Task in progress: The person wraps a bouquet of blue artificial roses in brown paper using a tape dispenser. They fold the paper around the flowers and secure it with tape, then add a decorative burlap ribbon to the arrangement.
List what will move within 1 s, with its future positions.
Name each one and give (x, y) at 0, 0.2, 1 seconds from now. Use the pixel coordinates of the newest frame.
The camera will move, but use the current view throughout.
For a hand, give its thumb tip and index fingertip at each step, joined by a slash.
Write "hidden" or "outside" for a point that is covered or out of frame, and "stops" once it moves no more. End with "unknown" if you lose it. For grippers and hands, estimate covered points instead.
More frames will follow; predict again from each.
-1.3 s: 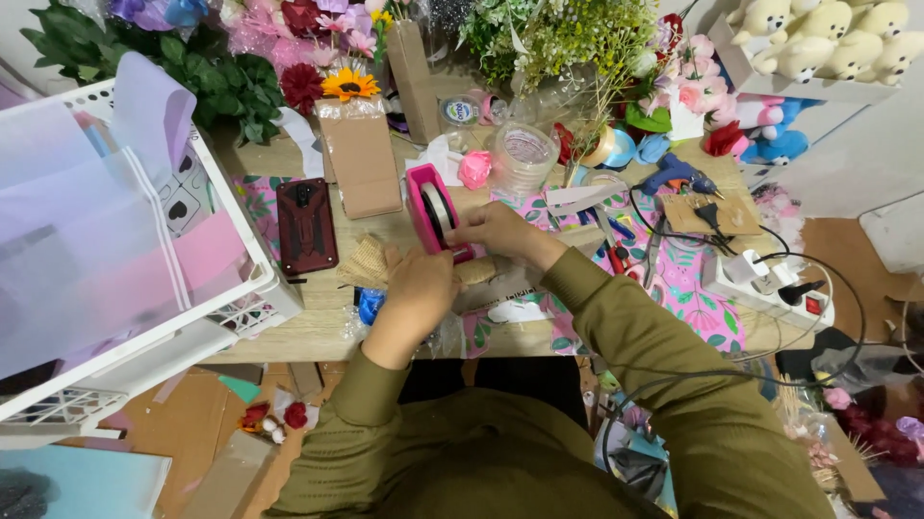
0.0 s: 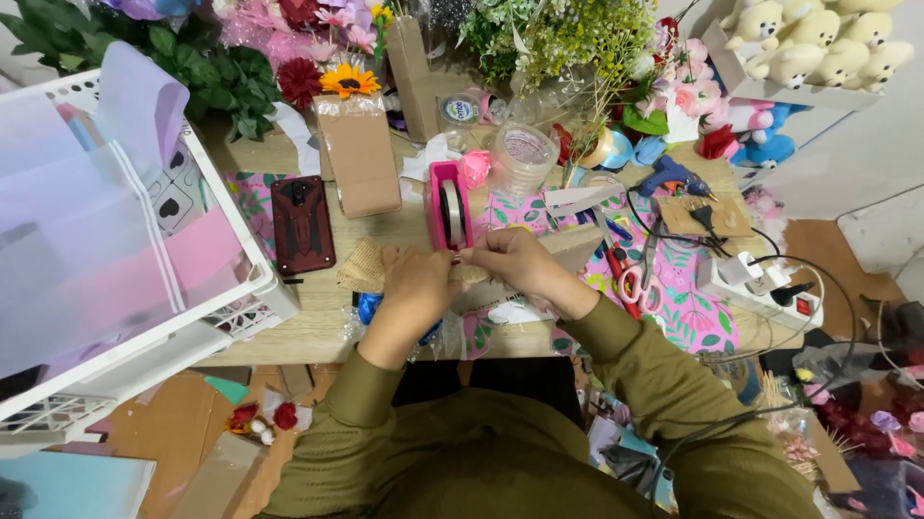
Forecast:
strip of clear tape: (458, 255) (460, 259) (471, 299)
right hand: (466, 252)/(470, 262) (465, 260)/(470, 269) (478, 322)/(476, 326)

